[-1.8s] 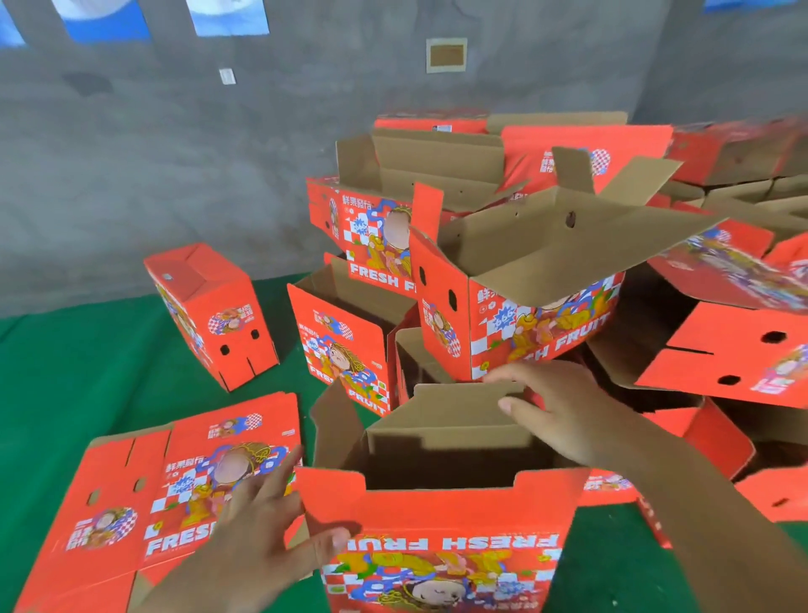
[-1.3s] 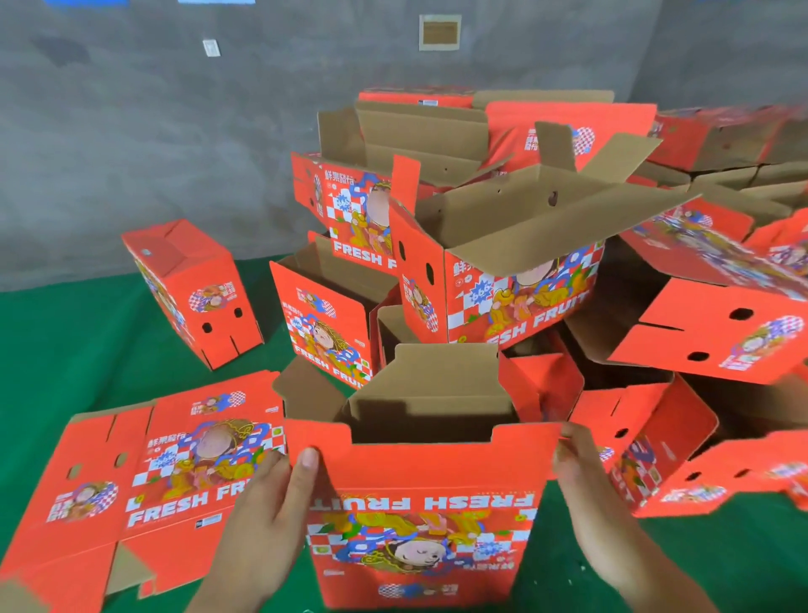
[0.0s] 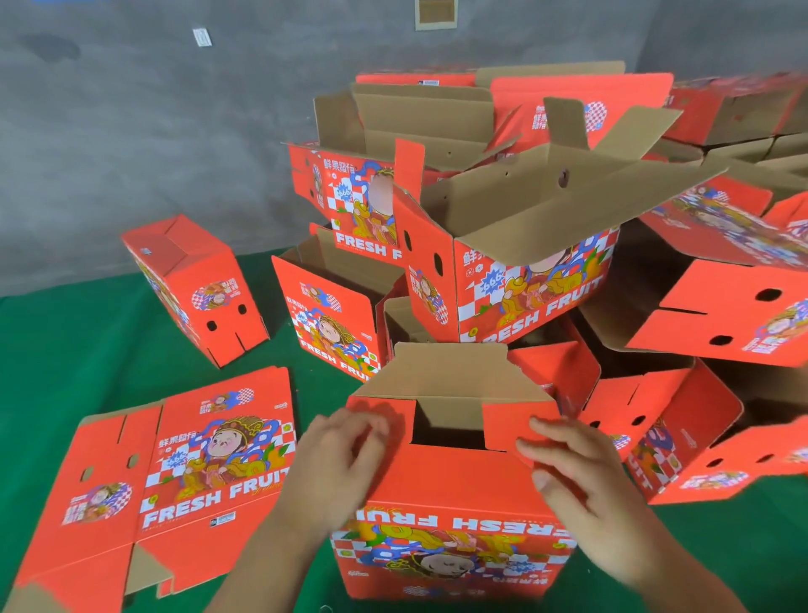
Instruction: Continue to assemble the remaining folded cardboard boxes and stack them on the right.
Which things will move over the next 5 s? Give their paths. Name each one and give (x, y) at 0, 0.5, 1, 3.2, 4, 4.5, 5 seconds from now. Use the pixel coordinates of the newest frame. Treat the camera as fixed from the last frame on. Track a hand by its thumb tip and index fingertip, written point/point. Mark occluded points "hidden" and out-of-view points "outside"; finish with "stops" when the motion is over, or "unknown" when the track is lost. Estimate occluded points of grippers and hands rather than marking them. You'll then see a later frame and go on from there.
red fruit cardboard box: (448, 480) (452, 483) (453, 493) (187, 398) (260, 230) (275, 235) (282, 180)
left hand: (384, 427)/(394, 427) (387, 424)/(364, 365) (409, 433)/(371, 377) (11, 544)/(73, 493) (229, 244)/(207, 265) (215, 263)/(205, 266) (354, 223)/(359, 185)
right hand: (531, 466)/(511, 451) (503, 422)/(507, 371) (477, 448)/(497, 387) (315, 379)/(297, 303) (346, 276)/(381, 238) (341, 263)/(392, 236) (326, 266)/(369, 221)

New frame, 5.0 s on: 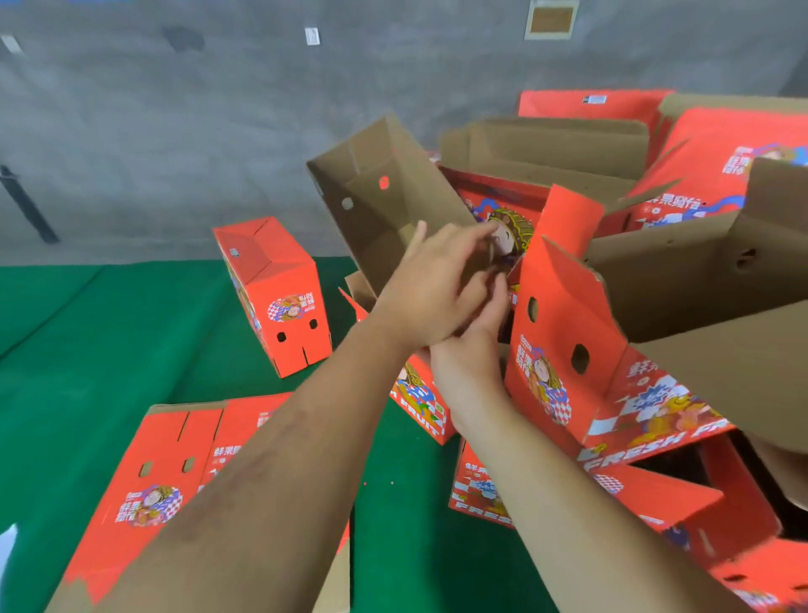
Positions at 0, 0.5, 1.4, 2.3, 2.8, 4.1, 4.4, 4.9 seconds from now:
red fruit cardboard box: (398, 215) (400, 254) stops
red fruit cardboard box: (189, 487) (189, 487) (216, 506) (270, 511) (311, 495) (458, 557) (384, 544) (315, 571)
left hand: (475, 278)/(488, 232) (379, 422)/(376, 401) (305, 586)/(310, 574) (309, 585)/(315, 529) (360, 513)/(363, 468) outside/(480, 599) outside/(359, 555) (214, 600)/outside
right hand: (429, 320)/(488, 273) (400, 424)/(405, 383) (361, 555)/(363, 564) (412, 508)/(408, 490) (442, 578)/(448, 534) (496, 439)/(493, 430) (467, 460)/(449, 455) (445, 481)/(458, 414)

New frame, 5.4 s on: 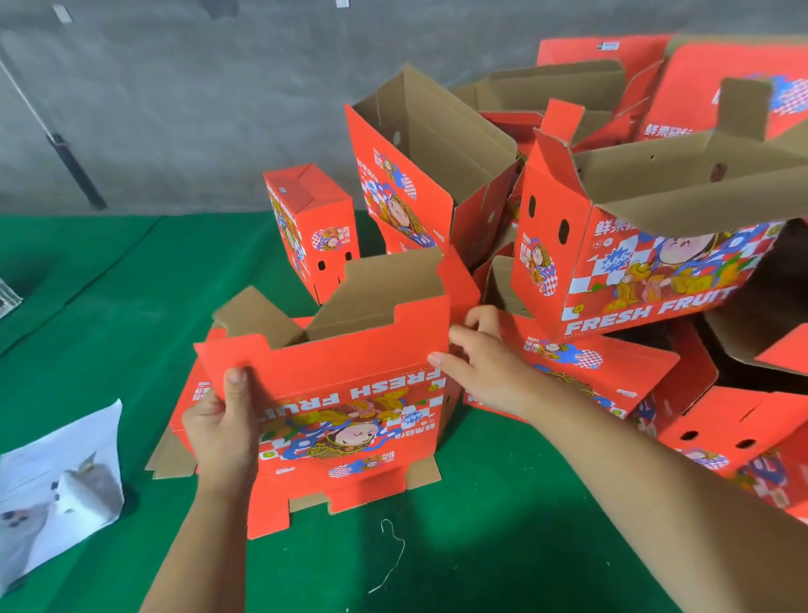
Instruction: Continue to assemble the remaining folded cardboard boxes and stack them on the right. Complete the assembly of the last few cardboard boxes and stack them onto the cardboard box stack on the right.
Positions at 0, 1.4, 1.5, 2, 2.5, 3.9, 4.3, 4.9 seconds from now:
red fruit cardboard box: (343, 386) (491, 414) (494, 415) (487, 415) (483, 418) (453, 276) (445, 252) outside
left hand: (228, 366)/(252, 407) (401, 388)/(388, 352) (397, 382)/(394, 351) (427, 364)/(435, 359) (430, 364)/(419, 309) (278, 183)/(258, 154) unknown
right hand: (433, 359)/(443, 355) (588, 433)/(606, 451) (584, 432)/(615, 402) (586, 444)/(564, 402) (561, 362)/(579, 332) (576, 223)/(585, 190) (663, 102)/(655, 95) (533, 210)/(691, 7)

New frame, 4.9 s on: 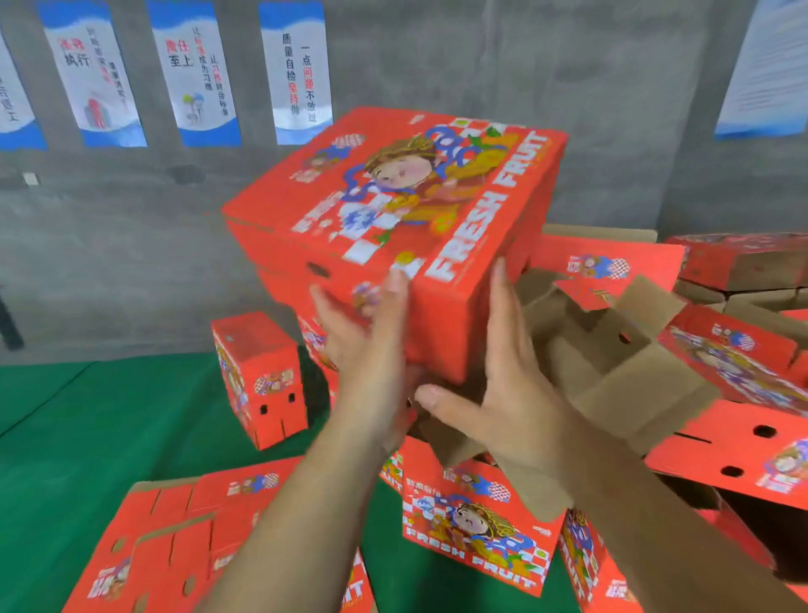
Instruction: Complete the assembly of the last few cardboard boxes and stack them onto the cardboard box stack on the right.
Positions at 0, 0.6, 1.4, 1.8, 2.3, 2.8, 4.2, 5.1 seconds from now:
red fruit cardboard box: (404, 234) (499, 257) (495, 270) (498, 240) (481, 257) (463, 254) (431, 242) (431, 242)
red fruit cardboard box: (215, 556) (215, 556) (215, 556) (215, 556) (215, 556) (215, 556) (240, 604) (289, 526)
left hand: (392, 273)/(326, 267) (480, 315)/(451, 275) (492, 365)/(477, 297) (506, 297)/(505, 263) (476, 329)/(476, 295) (453, 335)/(450, 294) outside outside/(283, 600)
right hand: (425, 388)/(497, 267) (539, 321)/(625, 262) (530, 353)/(551, 311) (568, 294)/(594, 240) (514, 329)/(533, 261) (526, 292)/(537, 251) outside (408, 522)/(400, 518)

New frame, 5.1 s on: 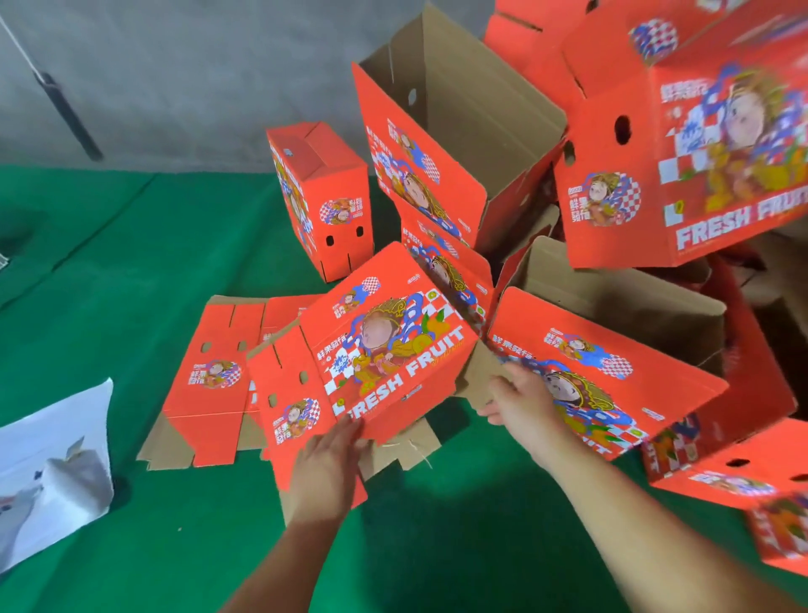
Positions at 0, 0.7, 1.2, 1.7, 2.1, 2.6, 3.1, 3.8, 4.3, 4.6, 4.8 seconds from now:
red fruit cardboard box: (366, 367) (452, 432) (473, 433) (420, 440) (411, 430) (494, 461) (600, 500) (575, 475) (581, 482) (575, 480) (565, 467)
left hand: (357, 441)/(357, 423) (337, 377)/(356, 393) (361, 345)/(381, 369) (326, 338)/(340, 371) (363, 373)/(378, 366) unknown
right hand: (494, 383)/(484, 377) (563, 364)/(572, 333) (611, 432)/(586, 408) (525, 460)/(522, 427) (515, 398)/(517, 395) unknown

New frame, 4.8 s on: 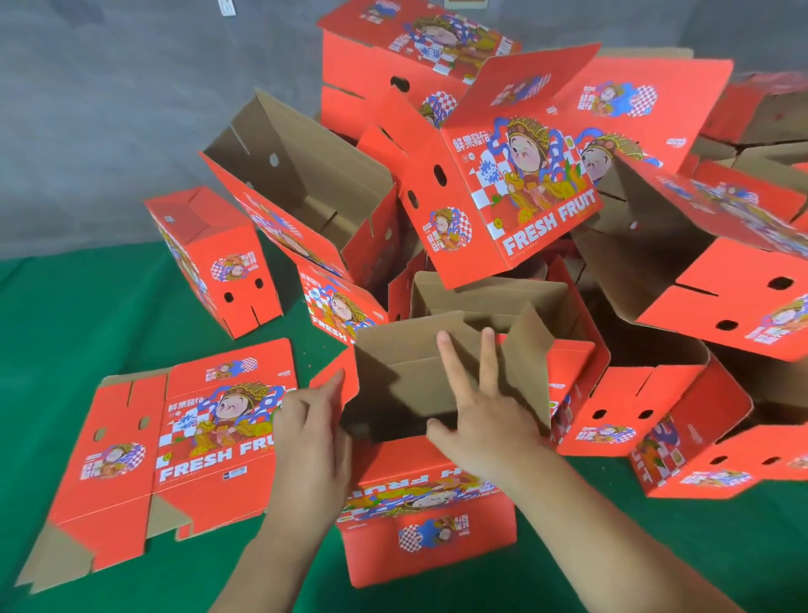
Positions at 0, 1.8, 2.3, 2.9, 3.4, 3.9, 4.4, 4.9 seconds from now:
red fruit cardboard box: (429, 449) (365, 295) (382, 313) (338, 250) (484, 156) outside outside outside
left hand: (334, 427)/(338, 375) (311, 261)/(226, 186) unknown
right hand: (430, 422)/(446, 335) (413, 298)/(508, 205) (491, 253)/(525, 252) (543, 238)/(544, 182) (487, 356)/(561, 216) outside (792, 81)/outside (671, 217)/(686, 167)

